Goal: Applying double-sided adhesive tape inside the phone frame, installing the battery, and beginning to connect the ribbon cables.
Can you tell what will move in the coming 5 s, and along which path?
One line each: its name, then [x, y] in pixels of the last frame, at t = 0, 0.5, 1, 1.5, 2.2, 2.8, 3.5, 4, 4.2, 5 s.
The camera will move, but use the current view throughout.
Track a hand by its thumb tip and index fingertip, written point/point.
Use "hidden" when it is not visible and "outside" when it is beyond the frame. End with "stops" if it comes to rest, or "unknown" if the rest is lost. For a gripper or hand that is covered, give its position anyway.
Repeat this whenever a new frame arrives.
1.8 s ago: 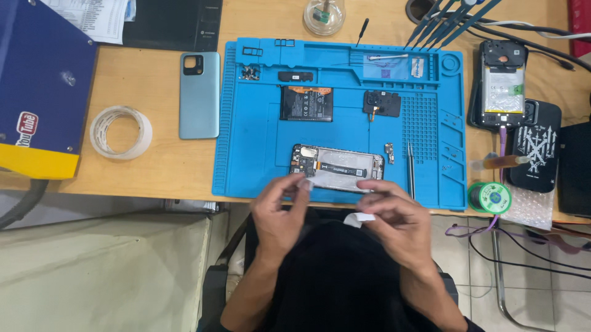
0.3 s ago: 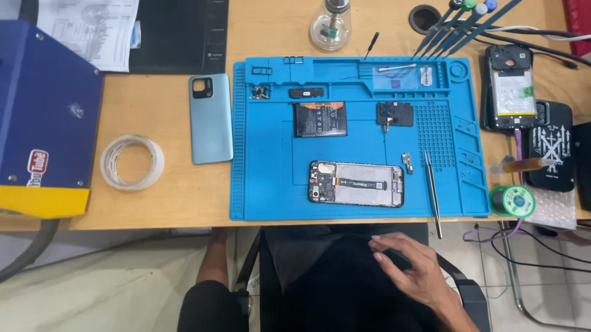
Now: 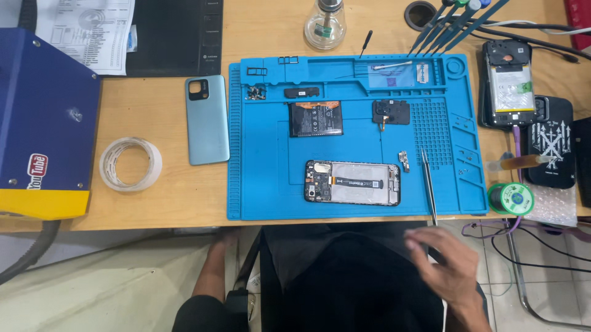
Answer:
black battery with orange tab: [316, 118] [316, 118] [316, 118] [316, 118] [319, 119] [317, 125] [369, 159] [376, 213] [379, 219] [381, 222]
left hand: [247, 220]/[238, 208] [312, 270]/[312, 248] [344, 206]/[329, 166] [339, 196]/[317, 160] [317, 141]/[317, 111] [322, 151]/[318, 99] [369, 149]/[352, 104] [374, 194]/[377, 209] [378, 203]/[380, 212] [379, 218]/[378, 215]
right hand: [406, 241]/[408, 235] [410, 197]/[421, 186] [422, 182]/[437, 168] [414, 131]/[420, 116] [420, 125]/[423, 121] [396, 140]/[404, 120] [397, 138]/[398, 165] [398, 203]/[388, 220] [391, 198]/[392, 214] [385, 212]/[392, 215]

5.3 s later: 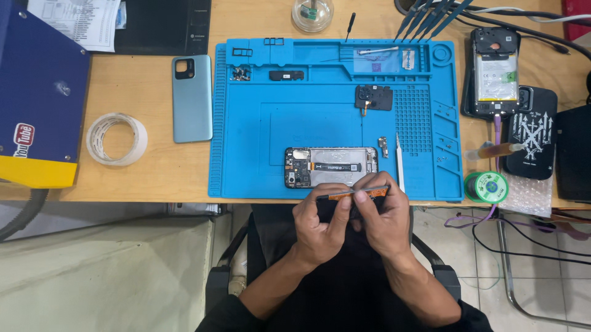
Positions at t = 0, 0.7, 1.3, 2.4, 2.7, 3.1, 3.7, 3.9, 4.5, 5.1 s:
black battery with orange tab: [350, 204] [350, 205] [349, 204] [348, 199] [356, 206] [345, 203] [351, 205] [352, 206] [350, 200] [362, 211]
left hand: [344, 196]/[345, 196] [339, 194]/[345, 198] [331, 192]/[346, 197] [339, 197]/[338, 192] [347, 205]/[344, 204] [334, 191]/[340, 192] [340, 196]/[350, 190] [341, 197]/[349, 192] [352, 199]/[353, 201] [338, 211]/[342, 208]
right hand: [359, 193]/[363, 197] [377, 190]/[355, 196] [374, 190]/[352, 198] [364, 196]/[366, 195] [378, 187]/[373, 194] [368, 192]/[363, 193] [369, 192]/[359, 194] [368, 191]/[359, 194] [361, 192]/[358, 195] [344, 220]/[351, 179]

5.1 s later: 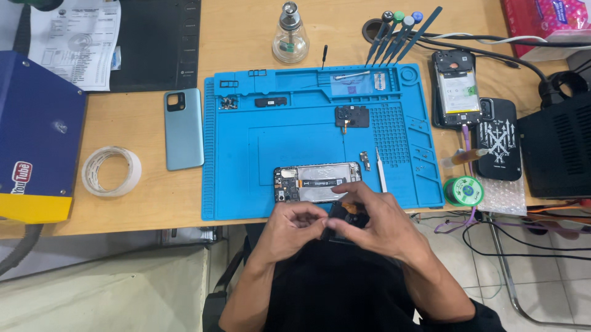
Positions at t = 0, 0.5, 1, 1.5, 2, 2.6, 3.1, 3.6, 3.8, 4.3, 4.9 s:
black battery with orange tab: [346, 219] [339, 217] [331, 186] [323, 184] stops
left hand: [326, 223]/[329, 219] [314, 220]/[316, 214] [298, 195]/[287, 180] [306, 208]/[298, 192] [307, 207]/[302, 195] [305, 202]/[296, 184] [308, 194]/[294, 167] [310, 197]/[300, 178] [310, 196]/[301, 180] [304, 192]/[299, 179] [304, 192]/[303, 179]
right hand: [331, 230]/[334, 190] [328, 238]/[326, 200] [327, 204]/[322, 179] [315, 202]/[310, 178] [314, 203]/[310, 179] [314, 203]/[309, 179] [321, 193]/[309, 178] [325, 196]/[321, 180] [325, 196]/[322, 179] [341, 193]/[339, 181] [339, 184]/[335, 175]

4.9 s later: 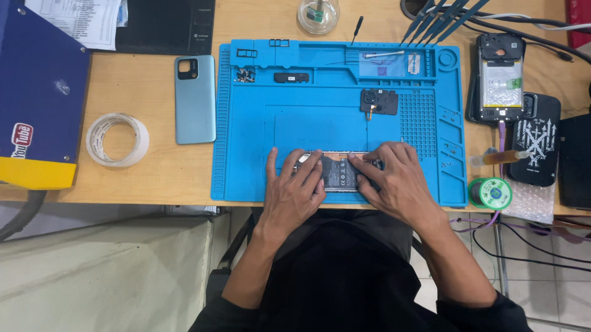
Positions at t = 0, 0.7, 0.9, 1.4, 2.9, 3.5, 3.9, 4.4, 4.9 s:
black battery with orange tab: [344, 172] [342, 171] [343, 172] [342, 171] [343, 172] [343, 172] [339, 172] [321, 179] [301, 193]
open phone frame with exposed circuit board: [338, 172] [338, 172] [338, 172] [338, 172] [338, 172] [335, 172] [332, 171] [315, 176] [297, 186]
left hand: [321, 180]/[322, 166] [321, 181]/[322, 168] [322, 183]/[327, 169] [326, 189]/[326, 187] unknown
right hand: [359, 174]/[355, 164] [350, 182]/[344, 164] [340, 182]/[340, 160] [335, 188]/[342, 160] [375, 117]/[391, 93] [374, 122]/[394, 94] [373, 120]/[396, 99] stops

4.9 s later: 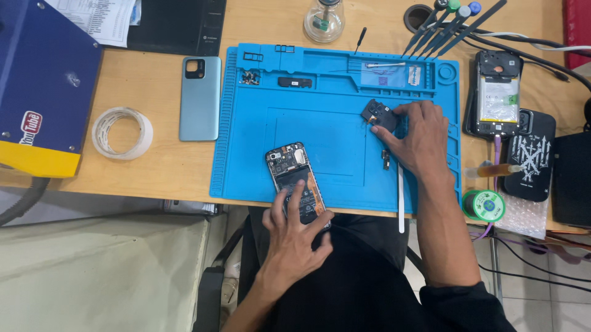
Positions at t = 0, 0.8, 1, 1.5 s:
black battery with orange tab: [299, 195] [279, 194] [287, 175] [307, 161]
open phone frame with exposed circuit board: [296, 187] [286, 189] [294, 173] [314, 161]
left hand: [327, 240]/[332, 217] [274, 225]/[267, 186] [274, 207]/[278, 169] [309, 159]/[314, 134]

